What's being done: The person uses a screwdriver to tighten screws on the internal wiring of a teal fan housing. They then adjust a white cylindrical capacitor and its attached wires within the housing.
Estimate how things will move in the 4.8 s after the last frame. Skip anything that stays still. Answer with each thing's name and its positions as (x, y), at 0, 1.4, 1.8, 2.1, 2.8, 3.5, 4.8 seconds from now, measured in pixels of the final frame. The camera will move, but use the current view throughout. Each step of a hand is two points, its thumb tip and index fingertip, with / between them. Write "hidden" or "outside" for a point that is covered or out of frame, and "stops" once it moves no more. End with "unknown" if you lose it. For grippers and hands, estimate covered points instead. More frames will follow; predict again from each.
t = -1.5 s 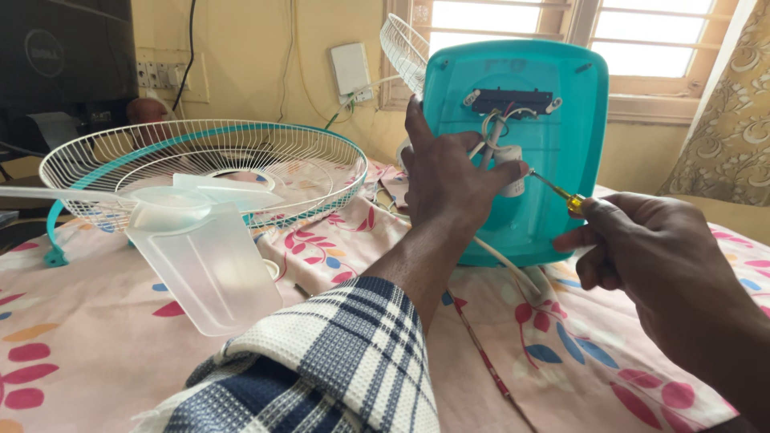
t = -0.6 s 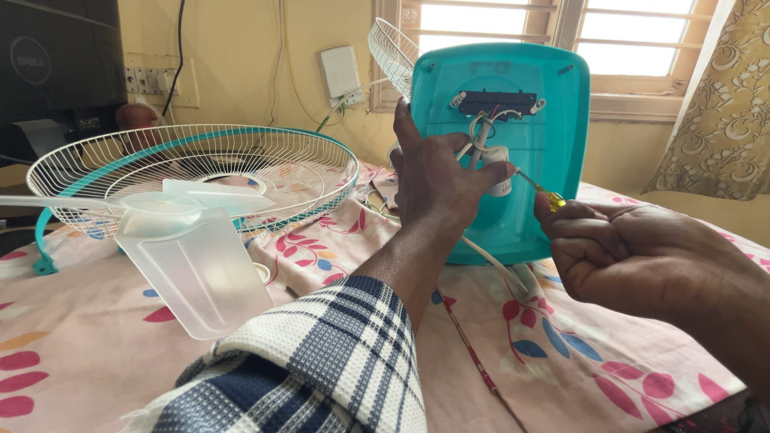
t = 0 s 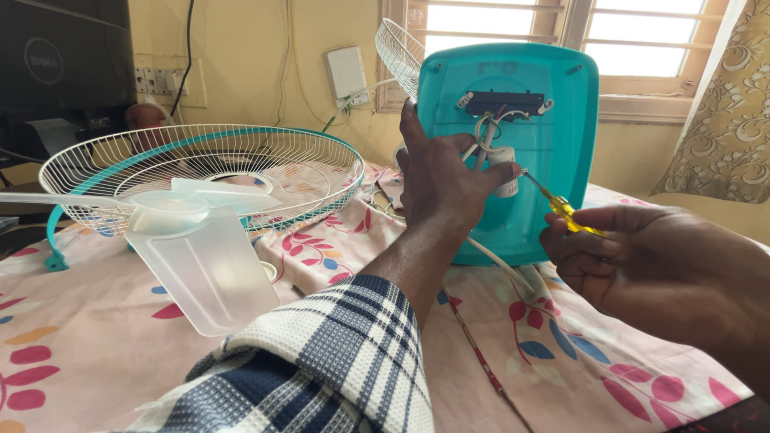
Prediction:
yellow-handled screwdriver: (562, 209) (555, 199) (561, 200) (566, 200) (566, 199) (560, 200) (549, 195)
left hand: (523, 172)/(477, 148) (519, 174)/(478, 149) (519, 173)/(478, 152) (518, 165)/(467, 148) (497, 158)/(467, 165) (502, 156)/(472, 165) (504, 156)/(476, 154)
right hand: (585, 212)/(565, 220) (586, 209)/(552, 198) (582, 193)/(575, 209) (569, 205)/(568, 226) (570, 202)/(577, 225) (575, 202)/(567, 199) (551, 190)/(555, 215)

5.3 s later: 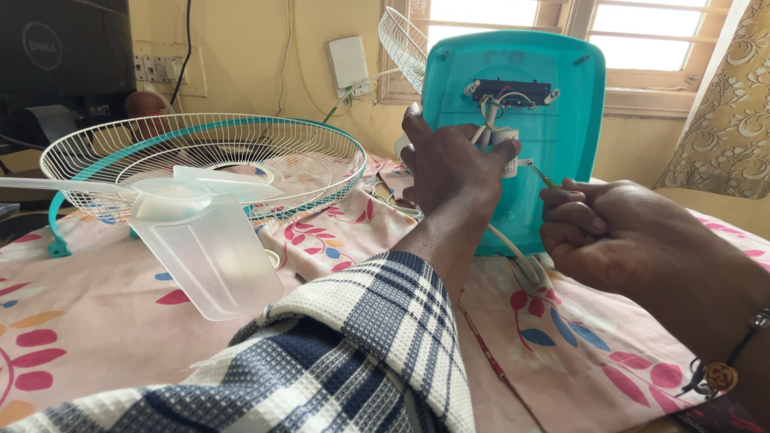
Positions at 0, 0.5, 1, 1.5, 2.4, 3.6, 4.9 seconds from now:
yellow-handled screwdriver: (555, 188) (566, 201) (575, 189) (560, 179) (568, 197) (566, 186) (554, 176)
right hand: (568, 194)/(574, 193) (561, 184)/(564, 198) (561, 190)/(557, 176) (556, 176)/(553, 183) (568, 175)/(567, 193) (580, 181)/(567, 176) (547, 171)/(570, 187)

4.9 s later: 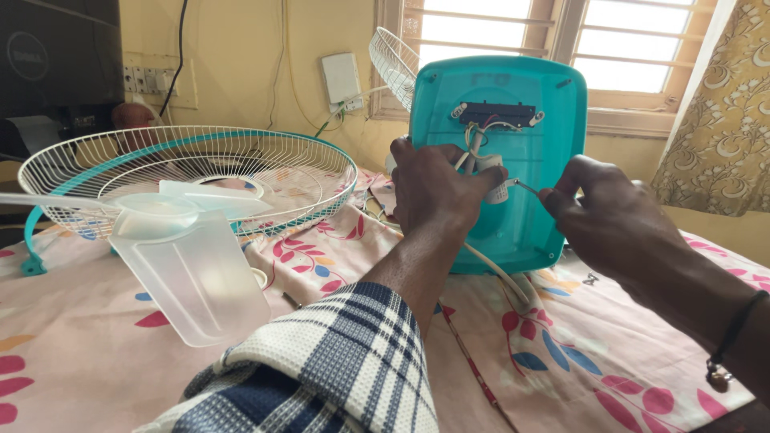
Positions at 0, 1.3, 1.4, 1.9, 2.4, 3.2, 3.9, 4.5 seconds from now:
yellow-handled screwdriver: (543, 196) (557, 216) (552, 208) (543, 197) (540, 203) (564, 208) (553, 197) (539, 201)
left hand: (508, 176)/(467, 164) (513, 179)/(468, 165) (513, 179)/(470, 167) (511, 177)/(467, 162) (517, 182)/(472, 163) (521, 183)/(474, 162) stops
right hand: (535, 192)/(558, 207) (556, 206)/(552, 216) (558, 215)/(555, 225) (545, 197)/(551, 211) (559, 208)/(565, 207) (562, 219)/(573, 222) (552, 198)/(550, 207) (561, 205)/(552, 209)

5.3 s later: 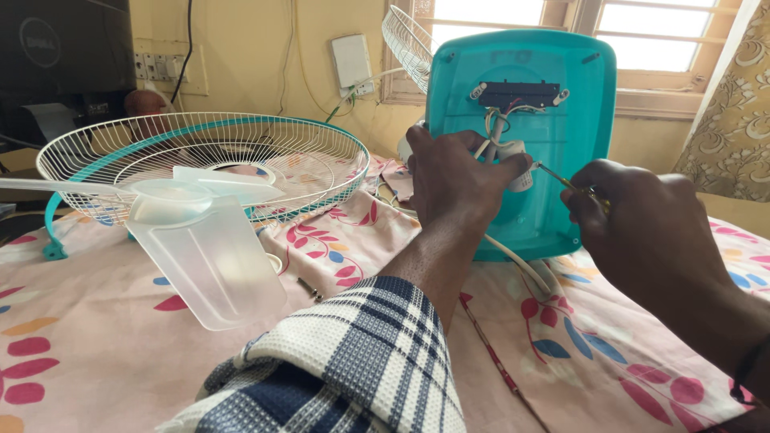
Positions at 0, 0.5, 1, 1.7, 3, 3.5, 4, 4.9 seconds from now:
yellow-handled screwdriver: (574, 190) (558, 177) (568, 189) (581, 200) (559, 181) (577, 212) (590, 228) (629, 254)
white cylindrical capacitor with wires: (515, 165) (513, 165) (515, 166) (519, 168) (516, 164) (517, 168) (510, 164) (521, 182)
left hand: (533, 163)/(487, 148) (532, 164)/(485, 147) (535, 165)/(487, 144) (534, 169)/(488, 150) (536, 164)/(485, 142) (529, 165)/(483, 147) (517, 157)/(466, 143) (432, 178)/(427, 184)
right hand: (572, 196)/(576, 199) (560, 178)/(556, 187) (581, 176)/(549, 192) (574, 185)/(570, 201) (561, 178)/(564, 199) (572, 189)/(561, 211) (583, 221)/(573, 229) (620, 269)/(625, 256)

